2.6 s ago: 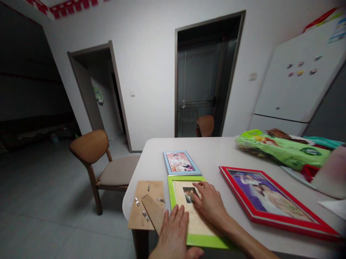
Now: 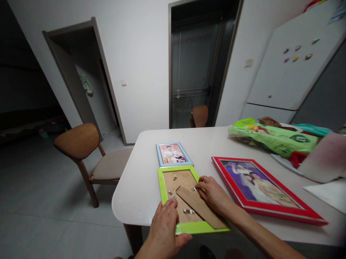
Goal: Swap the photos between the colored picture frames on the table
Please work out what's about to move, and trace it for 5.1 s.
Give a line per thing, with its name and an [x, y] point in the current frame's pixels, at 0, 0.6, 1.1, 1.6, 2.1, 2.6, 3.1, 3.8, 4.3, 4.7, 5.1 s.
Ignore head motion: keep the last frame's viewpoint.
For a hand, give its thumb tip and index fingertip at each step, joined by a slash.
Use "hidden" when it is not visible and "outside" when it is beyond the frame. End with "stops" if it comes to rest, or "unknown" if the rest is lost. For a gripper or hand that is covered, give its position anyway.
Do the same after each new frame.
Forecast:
lime green picture frame: [188, 196] [186, 196] [185, 196] [184, 196] [184, 197] [184, 199] [184, 180] [253, 175] [256, 179] stops
light blue picture frame: [174, 155] [174, 155] [174, 155] [174, 155] [174, 155] [174, 155] [174, 155] [174, 155] [174, 154] [178, 171] [180, 192]
larger brown backing board with stand: [187, 196] [184, 195] [184, 196] [183, 196] [184, 196] [183, 197] [186, 181] hidden hidden hidden hidden
cream-backed pink portrait photo: [173, 154] [173, 154] [173, 154] [173, 154] [173, 154] [173, 154] [173, 154] [173, 154] [173, 152] [178, 170] [180, 190]
left hand: [187, 242]/[181, 218] [183, 241]/[178, 219] [181, 240]/[177, 221] [183, 241]/[177, 221] [180, 242]/[176, 214] [186, 249]/[180, 212] [192, 214]/[191, 201] [247, 199]/[239, 179] [189, 171]/[181, 160] [190, 203]/[181, 182] [193, 233]/[191, 211]
right hand: [197, 188]/[194, 191] [190, 219]/[180, 215] [186, 209]/[177, 203] [171, 204]/[169, 201] [174, 177]/[173, 178] [173, 169]/[176, 171] [210, 186]/[202, 187] [280, 172]/[270, 164] [243, 173]/[234, 164] [201, 186]/[199, 176] [203, 193]/[201, 182]

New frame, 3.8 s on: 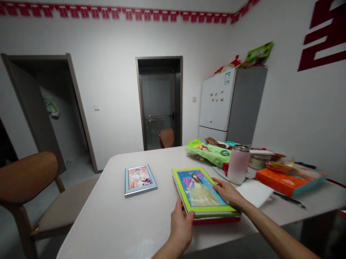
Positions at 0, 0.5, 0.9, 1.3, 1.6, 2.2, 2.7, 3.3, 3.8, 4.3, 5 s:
light blue picture frame: [140, 178] [139, 179] [142, 197] [142, 221] [131, 203] [125, 214] [134, 215] [133, 215] [133, 214] stops
larger brown backing board with stand: hidden hidden hidden hidden hidden [116, 216] [124, 217] [124, 216] [128, 214] [129, 217] [131, 213]
cream-backed pink portrait photo: [139, 178] [139, 177] [142, 196] [143, 219] [128, 203] hidden hidden hidden hidden hidden hidden
left hand: [192, 213]/[186, 195] [151, 196]/[145, 184] [150, 231]/[143, 209] outside/[149, 241] [122, 232]/[119, 212] [109, 240]/[97, 225] [118, 252]/[116, 234] [126, 255]/[124, 243] stops
right hand: [212, 184]/[208, 178] [188, 189]/[184, 182] [161, 209]/[160, 199] [160, 216]/[161, 204] [146, 217]/[146, 201] [140, 248]/[126, 231] [143, 234]/[135, 228] [129, 228]/[124, 223] [122, 214]/[122, 216] [135, 206]/[133, 203] [141, 201]/[141, 203]

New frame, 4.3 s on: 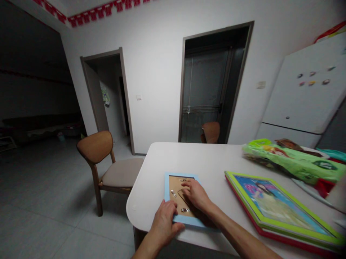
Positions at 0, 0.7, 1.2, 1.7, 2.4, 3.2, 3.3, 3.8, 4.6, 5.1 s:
light blue picture frame: [188, 198] [188, 196] [186, 196] [188, 196] [196, 192] [197, 199] stops
larger brown backing board with stand: [187, 197] [187, 195] [184, 189] [149, 194] stops
cream-backed pink portrait photo: hidden hidden hidden [187, 195] [191, 188] [169, 192] [169, 192] [167, 187] [196, 196] [194, 196]
left hand: [182, 227]/[179, 215] [181, 225]/[180, 215] [179, 215]/[176, 197] [141, 192]/[139, 187] [200, 205]/[191, 183] [155, 199]/[155, 193] [156, 199]/[156, 193] [169, 209]/[174, 189] [185, 213]/[183, 197] [186, 218]/[183, 201]
right hand: [186, 189]/[182, 186] [192, 187]/[189, 189] [191, 196]/[187, 189] [196, 191]/[196, 184] [206, 186]/[208, 174] [213, 196]/[213, 189] [210, 195]/[210, 187] [175, 187]/[172, 179] [206, 189]/[199, 183] [202, 187]/[198, 186]

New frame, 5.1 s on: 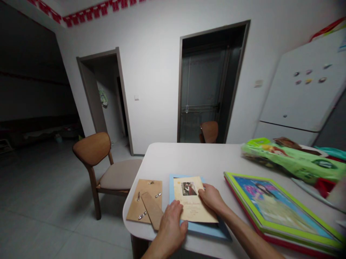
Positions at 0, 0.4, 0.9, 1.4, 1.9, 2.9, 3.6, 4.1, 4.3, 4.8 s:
larger brown backing board with stand: [146, 201] [146, 201] [146, 203] [180, 193] [190, 200] stops
left hand: [184, 223]/[182, 206] [179, 230]/[177, 207] [140, 233]/[138, 208] [177, 217]/[172, 194] [187, 218]/[187, 211] [194, 237]/[187, 214] [194, 236]/[186, 217] [193, 237]/[186, 219] [193, 239]/[187, 216] [192, 238]/[186, 215]
right hand: [201, 190]/[198, 188] [198, 193]/[202, 185] [151, 221]/[149, 202] [195, 206]/[187, 194] [204, 215]/[197, 206] [201, 209]/[194, 202] [188, 204]/[180, 198] [179, 207]/[177, 206] [187, 189]/[183, 188] [186, 181]/[183, 182]

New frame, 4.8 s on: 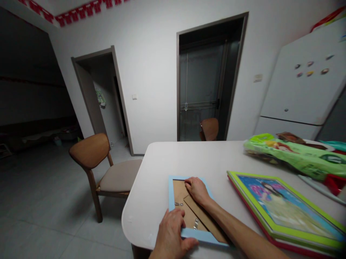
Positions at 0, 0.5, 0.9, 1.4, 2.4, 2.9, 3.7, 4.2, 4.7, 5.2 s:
lime green picture frame: [278, 204] [278, 204] [278, 204] [278, 204] [278, 204] [214, 183] [188, 168] stops
light blue picture frame: [194, 206] [193, 206] [193, 206] [204, 186] [297, 203] [218, 175] [194, 173] [194, 173] [194, 173] [192, 185]
red picture frame: [278, 216] [278, 216] [278, 216] [278, 216] [278, 216] [217, 194] [198, 194] stops
larger brown backing board with stand: [192, 205] [193, 206] [192, 205] [197, 181] hidden hidden hidden hidden hidden hidden
cream-backed pink portrait photo: hidden hidden hidden hidden [298, 201] [218, 174] [195, 173] [195, 173] [195, 173] [193, 185]
left hand: [196, 246]/[189, 220] [197, 246]/[189, 217] [197, 249]/[188, 218] [195, 211]/[195, 211] [276, 215]/[267, 204] [200, 180]/[197, 179] [190, 161]/[173, 144] [178, 153]/[185, 159] [170, 161]/[185, 182] [186, 189]/[184, 184]
right hand: [187, 183]/[184, 184] [185, 182]/[184, 185] [185, 178]/[185, 180] [210, 194]/[200, 196] [324, 204]/[314, 209] [234, 180]/[231, 178] [203, 165]/[206, 141] [211, 157]/[200, 159] [188, 164]/[188, 175] [192, 201]/[188, 189]

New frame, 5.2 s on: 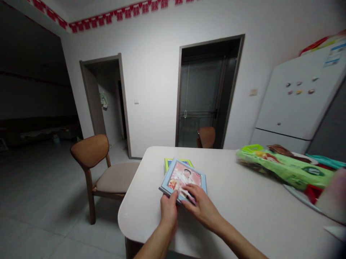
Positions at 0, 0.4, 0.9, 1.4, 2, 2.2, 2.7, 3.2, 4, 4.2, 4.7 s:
light blue picture frame: [184, 183] [203, 226] [194, 230] [192, 218] [191, 217] [189, 216] [189, 217] [189, 217] [189, 217] [191, 221] [193, 219]
larger brown backing board with stand: hidden [203, 224] [193, 227] [190, 217] [190, 217] [188, 215] [188, 217] [188, 217] [188, 216] [188, 210] [147, 206]
cream-backed pink portrait photo: [184, 182] hidden hidden hidden hidden hidden hidden hidden hidden hidden [191, 218]
left hand: [179, 188]/[178, 184] outside/[218, 237] outside/[221, 256] outside/[211, 238] [173, 227]/[168, 206] [172, 225]/[168, 205] [171, 226]/[168, 206] [170, 226]/[168, 206] [173, 224]/[168, 206] [175, 214]/[172, 206] [137, 199]/[136, 207]
right hand: [184, 199]/[181, 188] [228, 203]/[208, 198] [212, 217]/[205, 205] [208, 214]/[201, 203] [200, 208]/[196, 202] [179, 213]/[177, 212] [180, 198]/[180, 200] [184, 198]/[180, 191] [194, 223]/[188, 210] [191, 217]/[185, 206] [206, 213]/[206, 202]

